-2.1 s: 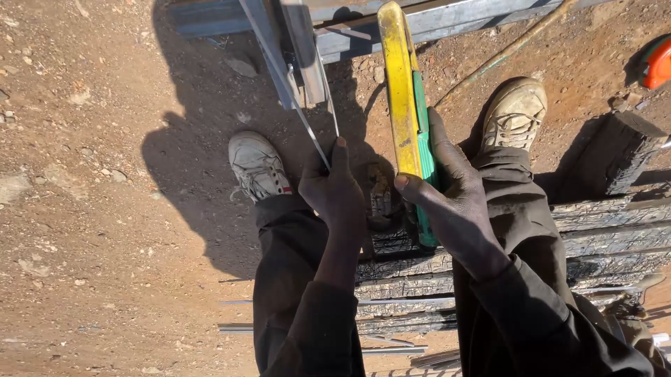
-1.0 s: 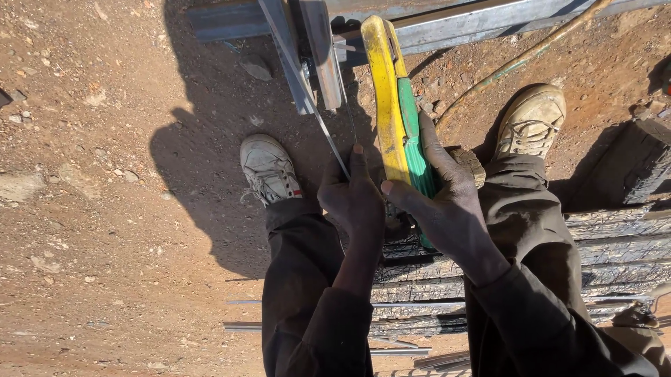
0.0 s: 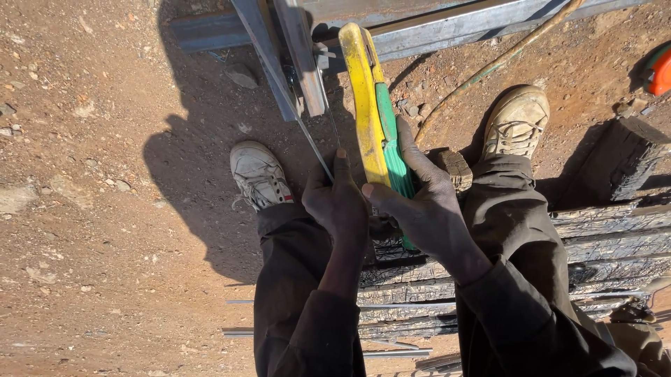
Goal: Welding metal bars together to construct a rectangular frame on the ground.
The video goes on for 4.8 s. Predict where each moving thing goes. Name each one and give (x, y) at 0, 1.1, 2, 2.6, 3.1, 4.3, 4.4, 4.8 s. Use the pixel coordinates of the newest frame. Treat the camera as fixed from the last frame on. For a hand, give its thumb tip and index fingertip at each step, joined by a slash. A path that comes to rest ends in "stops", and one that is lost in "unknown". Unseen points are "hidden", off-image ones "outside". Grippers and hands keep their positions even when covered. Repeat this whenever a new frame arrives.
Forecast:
left hand: (340, 155)/(341, 153) (340, 153)/(343, 154) (340, 152)/(345, 160) (341, 155)/(353, 172) (342, 154)/(348, 161) stops

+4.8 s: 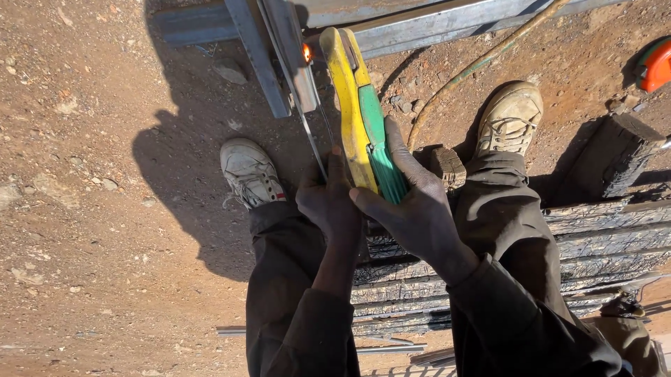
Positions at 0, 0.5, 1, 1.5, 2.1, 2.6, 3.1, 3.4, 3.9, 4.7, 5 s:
yellow and green electrode holder: (361, 121) (357, 123) (359, 124) (354, 125) (357, 120) (358, 113) (352, 111) (351, 112) (578, 122) outside outside
long grey welding electrode: (300, 111) (301, 113) (301, 112) (303, 111) (304, 112) (301, 107) (301, 109) (301, 107) (307, 118) (559, 86) (601, 109)
short thin metal rod: (325, 115) (324, 117) (325, 116) (325, 121) (329, 125) (327, 116) (324, 116) (324, 115) (334, 145) (506, 108) (527, 118)
left hand: (334, 152)/(342, 158) (335, 152)/(343, 161) (335, 151)/(347, 165) (348, 158)/(341, 158) (338, 167)/(349, 177) (338, 154)/(339, 161) (344, 161)/(340, 160) (349, 174)/(340, 165) (336, 203)/(332, 193) (403, 159)/(398, 188) (405, 208)/(390, 240)
right hand: (358, 193)/(390, 119) (355, 195)/(387, 119) (358, 195)/(390, 119) (353, 196)/(385, 119) (354, 190)/(386, 119) (351, 185)/(386, 116) (346, 184)/(379, 114) (344, 182)/(378, 110) (531, 217)/(521, 174) outside outside

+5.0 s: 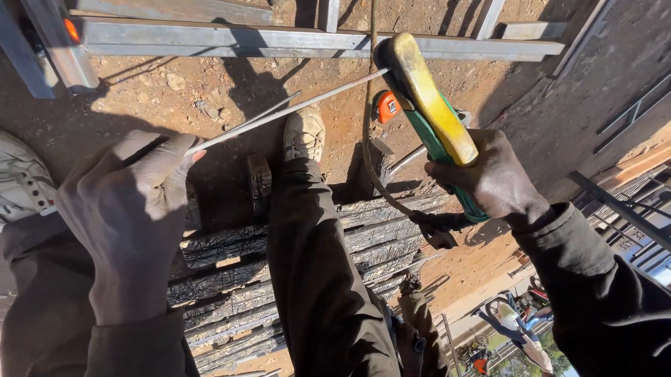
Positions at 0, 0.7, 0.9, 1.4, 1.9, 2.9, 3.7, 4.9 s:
yellow and green electrode holder: (434, 124) (453, 169) (435, 221) (289, 241) (277, 235) (295, 207) (282, 233) (283, 228)
long grey welding electrode: (288, 110) (298, 124) (328, 117) (186, 154) (166, 139) (175, 124) (169, 139) (172, 139)
short thin metal rod: (257, 117) (138, 105) (75, 109) (70, 119) (60, 117) (59, 115) (58, 113) (69, 111)
left hand: (164, 193)/(132, 216) (114, 152)/(105, 146) (85, 160)/(82, 148) (90, 161)/(104, 153) (85, 160)/(99, 153) (87, 163)/(85, 150) (89, 160)/(91, 148) (100, 161)/(100, 149)
right hand: (424, 167)/(443, 174) (458, 188)/(442, 173) (414, 252)/(421, 197) (266, 244)/(290, 229) (254, 238)/(273, 229) (278, 217)/(283, 209) (259, 234)/(276, 201) (262, 239)/(273, 222)

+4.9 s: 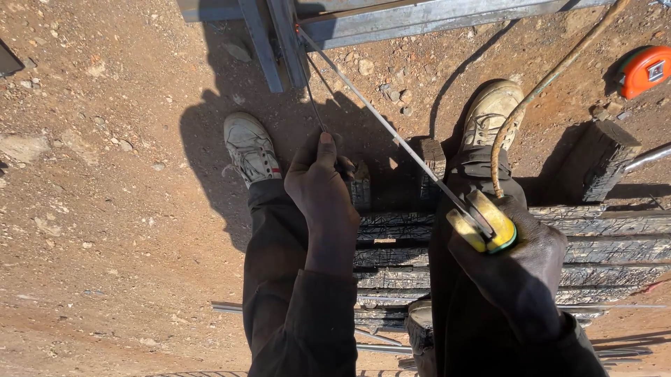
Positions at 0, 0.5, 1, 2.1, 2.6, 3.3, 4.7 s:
yellow and green electrode holder: (483, 224) (547, 210) (487, 228) (495, 229) (487, 225) (486, 219) (495, 225)
long grey welding electrode: (382, 119) (421, 85) (385, 121) (386, 118) (383, 121) (380, 114) (390, 125)
right hand: (457, 231)/(471, 214) (499, 221)/(530, 232) (460, 226)/(480, 195) (465, 227)/(478, 218) (461, 229)/(475, 213) (459, 221)/(474, 212) (469, 230)/(478, 215)

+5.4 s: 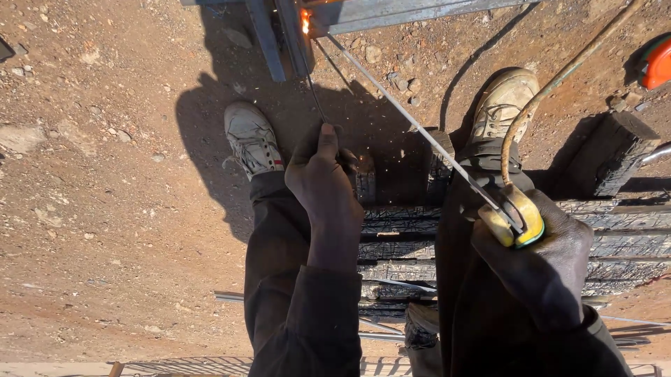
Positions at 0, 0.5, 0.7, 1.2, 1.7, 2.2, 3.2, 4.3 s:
yellow and green electrode holder: (513, 219) (504, 218) (502, 216) (503, 213) (501, 216) (510, 214) (503, 206) (509, 209)
long grey welding electrode: (413, 121) (398, 117) (397, 117) (401, 119) (395, 118) (407, 111) (396, 102) (402, 104)
right hand: (483, 223)/(490, 208) (477, 221)/(484, 208) (475, 221)/(489, 216) (477, 221)/(489, 216) (472, 219)/(489, 221) (482, 219)/(487, 194) (473, 208)/(482, 192) (479, 215)/(486, 195)

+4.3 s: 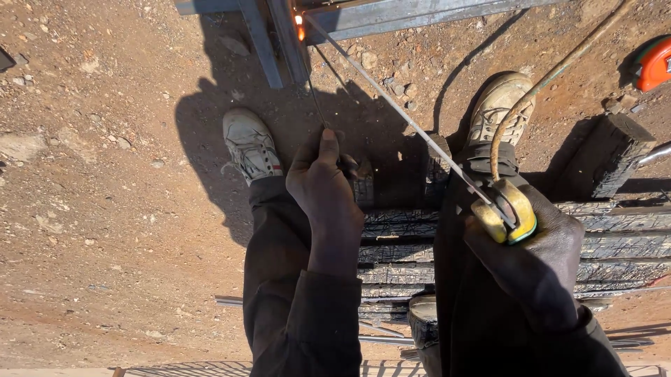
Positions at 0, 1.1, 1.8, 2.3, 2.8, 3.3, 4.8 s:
yellow and green electrode holder: (505, 214) (520, 217) (603, 304) outside outside hidden hidden
long grey welding electrode: (398, 110) (415, 91) outside hidden hidden hidden outside
short thin metal rod: (313, 94) (311, 95) (297, 85) (451, 158) hidden hidden hidden
left hand: (329, 136)/(333, 128) (326, 137)/(329, 128) (309, 122)/(310, 110) (442, 193)/(446, 197) unknown
right hand: (475, 220)/(482, 199) (482, 216)/(509, 217) (599, 296)/(516, 294) unknown

